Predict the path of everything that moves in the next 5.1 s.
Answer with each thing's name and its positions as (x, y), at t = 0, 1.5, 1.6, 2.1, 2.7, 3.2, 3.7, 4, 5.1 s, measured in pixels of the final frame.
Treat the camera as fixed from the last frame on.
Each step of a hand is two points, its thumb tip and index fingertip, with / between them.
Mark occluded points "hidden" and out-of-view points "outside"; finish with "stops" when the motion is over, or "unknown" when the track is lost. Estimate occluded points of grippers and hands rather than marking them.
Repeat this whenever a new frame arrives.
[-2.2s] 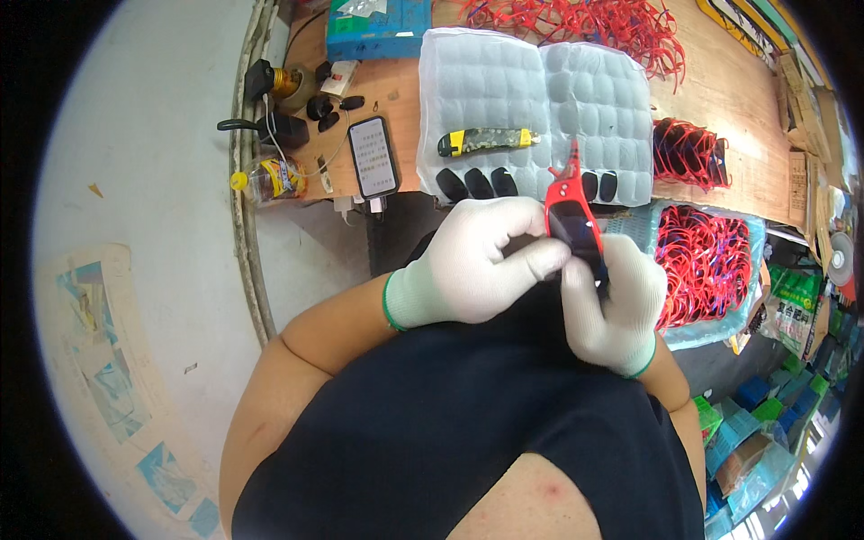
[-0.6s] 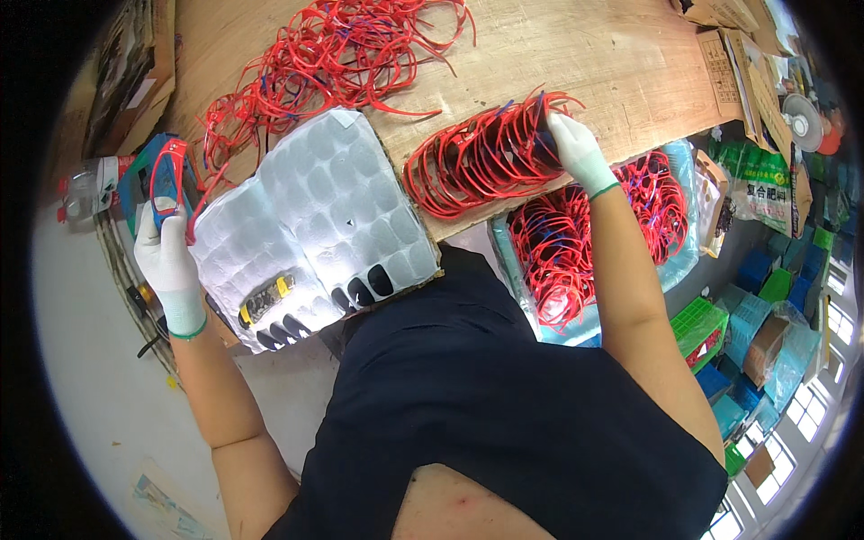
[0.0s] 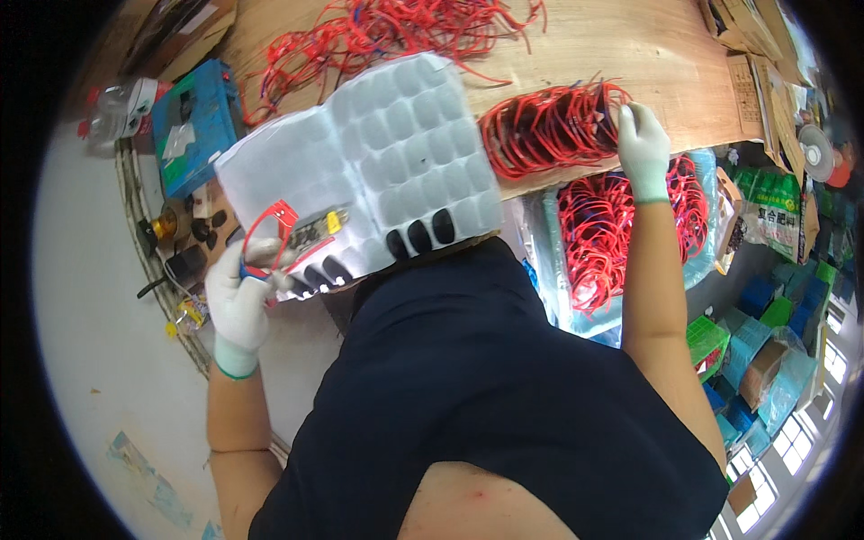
red and blue sunglasses frame: (267, 246) (328, 311) (333, 305) (327, 287) (305, 298) (308, 299) (361, 318) (368, 323) (318, 351)
dark sunglass lens: (397, 244) (397, 244) (397, 244) (397, 244) (398, 243) (408, 217) (398, 180) stops
dark sunglass lens: (420, 236) hidden hidden (427, 223) (410, 168) (410, 168) (410, 168) hidden hidden
dark sunglass lens: (443, 227) (375, 290) (373, 285) (348, 270) (328, 281) (342, 280) (398, 300) (402, 307) (355, 338)
left hand: (262, 271)/(271, 250) (339, 338)/(345, 318) (344, 330)/(349, 315) (330, 306)/(343, 301) (310, 319)/(323, 313) (318, 325)/(325, 310) (366, 355)/(370, 342) (367, 360)/(374, 351) (332, 387)/(320, 364)
right hand: (617, 110)/(619, 107) (363, 319)/(352, 281) (367, 311)/(352, 272) (426, 234)/(435, 211) (408, 242)/(406, 218) (419, 214)/(428, 195) (385, 311)/(371, 309) (394, 307)/(383, 319) (337, 374)/(338, 354)

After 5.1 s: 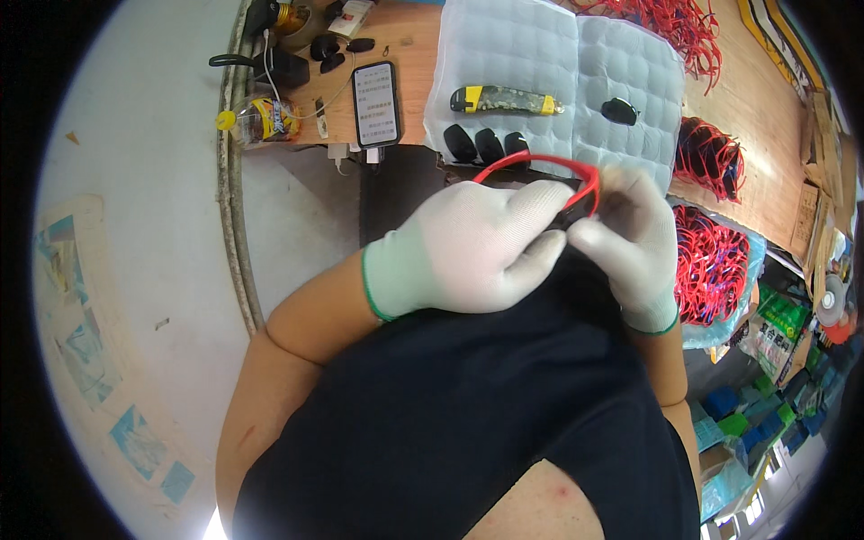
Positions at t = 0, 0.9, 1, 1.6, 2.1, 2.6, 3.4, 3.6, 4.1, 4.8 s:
red and blue sunglasses frame: (567, 192) (645, 184) (671, 189) (680, 180) (677, 177) (677, 186) (647, 186) stops
yellow and camouflage utility knife: (505, 100) (505, 100) (505, 100) (505, 100) (505, 100) (505, 100) (505, 100) (505, 100) (513, 99) (505, 140)
dark sunglass lens: (459, 143) (448, 139) (448, 142) (443, 142) (531, 94) (535, 74) stops
dark sunglass lens: (489, 146) (489, 146) (489, 146) (489, 146) (489, 146) (482, 146) (640, 185) stops
dark sunglass lens: (516, 148) (516, 148) (516, 148) (516, 148) (516, 148) (516, 148) (516, 148) (506, 150) (553, 85) (563, 85)
dark sunglass lens: (576, 209) (631, 223) (656, 221) (665, 208) (663, 202) (661, 213) hidden hidden hidden hidden
left hand: (546, 247)/(567, 207) (455, 149)/(429, 124) (447, 143)/(424, 127) (452, 154)/(425, 122) (521, 88)/(508, 79) (488, 163)/(462, 128) (548, 166)/(531, 144) (512, 167)/(491, 135) (514, 104)/(504, 79) (491, 150)/(496, 127)
right hand: (572, 231)/(583, 208) (622, 242)/(652, 159) (641, 241)/(673, 172) (653, 223)/(679, 164) (653, 218)/(678, 162) (650, 216)/(671, 177) (628, 213)/(633, 196) (632, 211)/(634, 196) stops

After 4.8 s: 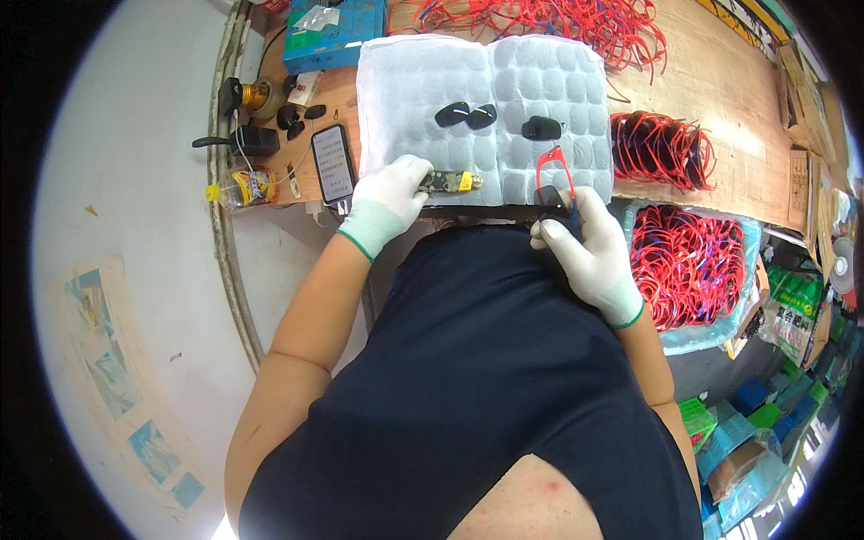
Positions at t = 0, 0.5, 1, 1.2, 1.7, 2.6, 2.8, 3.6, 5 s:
red and blue sunglasses frame: (564, 198) (485, 219) (435, 222) (438, 222) (444, 204) (462, 195) (449, 191) (542, 158) (699, 170)
dark sunglass lens: (548, 198) (475, 213) (424, 218) (423, 226) (430, 202) (449, 181) (436, 177) (538, 146) hidden
left hand: (425, 191)/(427, 170) (446, 196)/(472, 186) (401, 196)/(430, 192) (403, 202)/(428, 213) (415, 191)/(433, 197) (438, 203)/(436, 212) (423, 199)/(432, 205) (520, 133)/(542, 135) outside
right hand: (546, 222)/(551, 209) (487, 247)/(478, 244) (444, 245)/(435, 248) (440, 256)/(432, 244) (446, 227)/(451, 225) (451, 214)/(453, 202) (439, 213)/(440, 201) (554, 154)/(532, 176) (709, 156)/(705, 160)

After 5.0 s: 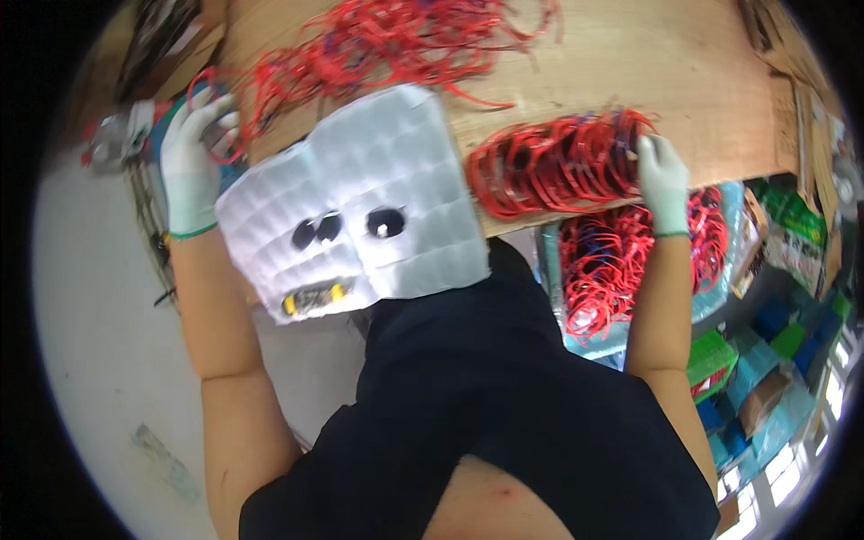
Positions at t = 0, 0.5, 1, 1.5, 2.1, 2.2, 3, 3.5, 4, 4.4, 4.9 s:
red and blue sunglasses frame: (216, 115) (326, 325) (296, 348) (315, 348) (343, 345) (343, 349) (307, 348) (344, 354) (395, 313) (326, 340) (319, 353)
dark sunglass lens: (305, 234) (305, 234) (305, 234) (305, 234) (305, 234) (305, 234) (305, 234) (307, 234) (324, 279) (317, 316) (307, 334)
dark sunglass lens: (385, 223) (395, 212) (407, 228) (312, 365) (346, 354) (345, 360) (300, 370) (351, 385) (412, 348) hidden hidden
left hand: (215, 113)/(215, 96) (320, 355)/(331, 337) (290, 372)/(295, 366) (316, 371)/(328, 356) (335, 373)/(351, 359) (334, 375)/(348, 366) (305, 383)/(298, 358) (312, 272)/(310, 255) (310, 302)/(320, 275) (289, 344)/(303, 328) (284, 348)/(305, 343)
right hand: (644, 136)/(643, 136) (406, 219)/(408, 199) (414, 229)/(422, 214) (320, 372)/(314, 348) (349, 348)/(351, 352) (348, 351)/(346, 355) (311, 373)/(325, 359) (373, 391)/(364, 376) (395, 361)/(375, 308) (335, 387)/(334, 372) (323, 391)/(330, 385)

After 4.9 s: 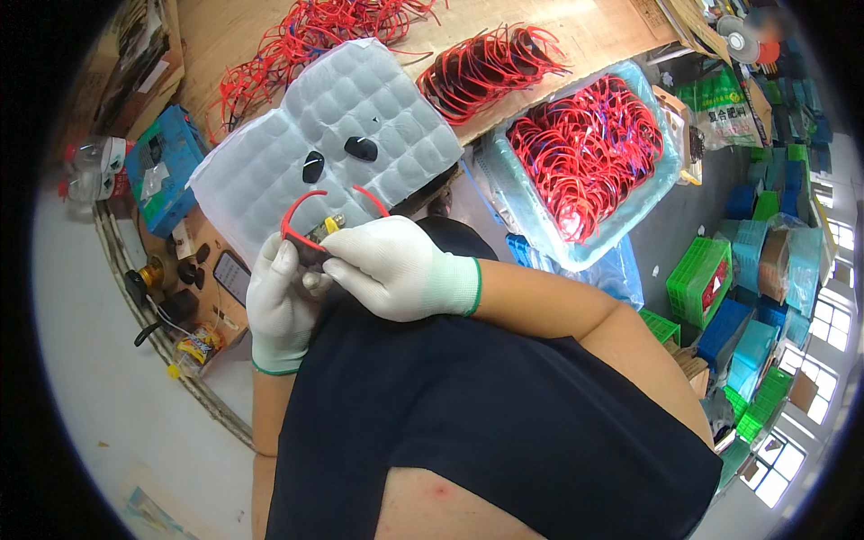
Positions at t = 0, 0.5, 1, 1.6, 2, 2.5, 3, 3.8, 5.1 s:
red and blue sunglasses frame: (321, 243) (322, 265) (286, 277) (308, 258) (389, 168) (541, 58) (545, 46) stops
red and blue sunglasses frame: hidden hidden hidden hidden hidden (225, 108) (206, 150) (275, 256) (308, 294)
dark sunglass lens: (305, 251) (332, 269) (285, 266) (309, 255) (387, 177) hidden hidden hidden hidden
dark sunglass lens: (360, 148) (360, 148) (360, 148) (360, 148) (360, 148) (360, 148) (360, 148) (282, 243) (318, 297)
left hand: (281, 245)/(305, 234) (294, 277)/(306, 267) (278, 308)/(285, 301) (283, 270)/(298, 276) (341, 165)/(336, 162) (213, 110)/(212, 124) (200, 173)/(213, 164) (286, 280)/(290, 261) (303, 323)/(314, 321)
right hand: (333, 272)/(341, 269) (337, 295)/(331, 282) (291, 310)/(288, 300) (300, 287)/(311, 274) (396, 179)/(411, 174) (539, 47)/(541, 50) (428, 91)/(428, 78) (286, 260)/(271, 217) (318, 293)/(320, 296)

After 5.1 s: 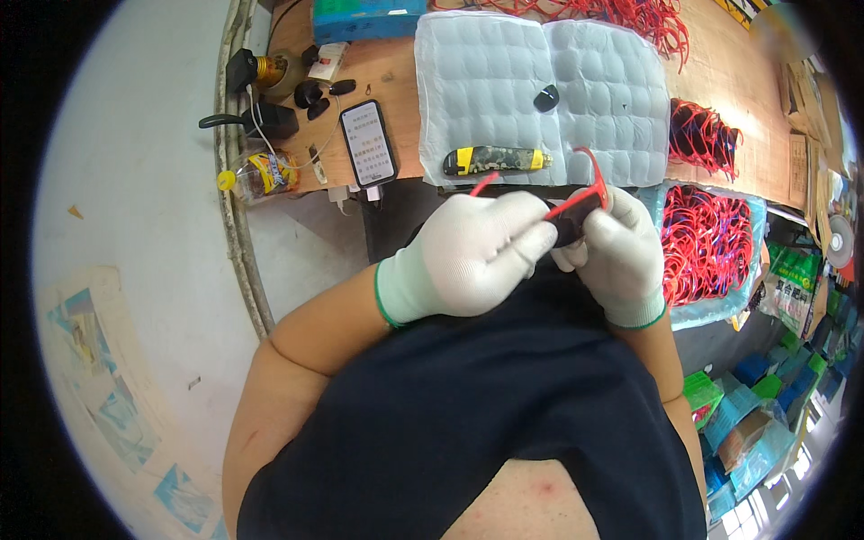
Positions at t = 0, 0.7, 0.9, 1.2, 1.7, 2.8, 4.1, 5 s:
red and blue sunglasses frame: (567, 209) (548, 205) (561, 208) (601, 189) (662, 175) (554, 200) (613, 150) (618, 196)
dark sunglass lens: (545, 99) (545, 99) (545, 99) (545, 99) (526, 100) (541, 192) (603, 154) (608, 191)
dark sunglass lens: (574, 220) (555, 207) (564, 213) (604, 201) (677, 195) hidden hidden hidden
left hand: (541, 232)/(542, 237) (550, 231)/(561, 202) (560, 243)/(576, 199) (591, 231)/(609, 187) (534, 106)/(512, 89) (513, 175)/(538, 174) (595, 131)/(592, 141) (604, 212)/(606, 209)
right hand: (589, 217)/(571, 220) (569, 222)/(561, 230) (573, 225)/(564, 240) (603, 211)/(592, 213) (693, 203)/(677, 187) (550, 229)/(532, 212) (617, 180)/(616, 169) (610, 232)/(614, 218)

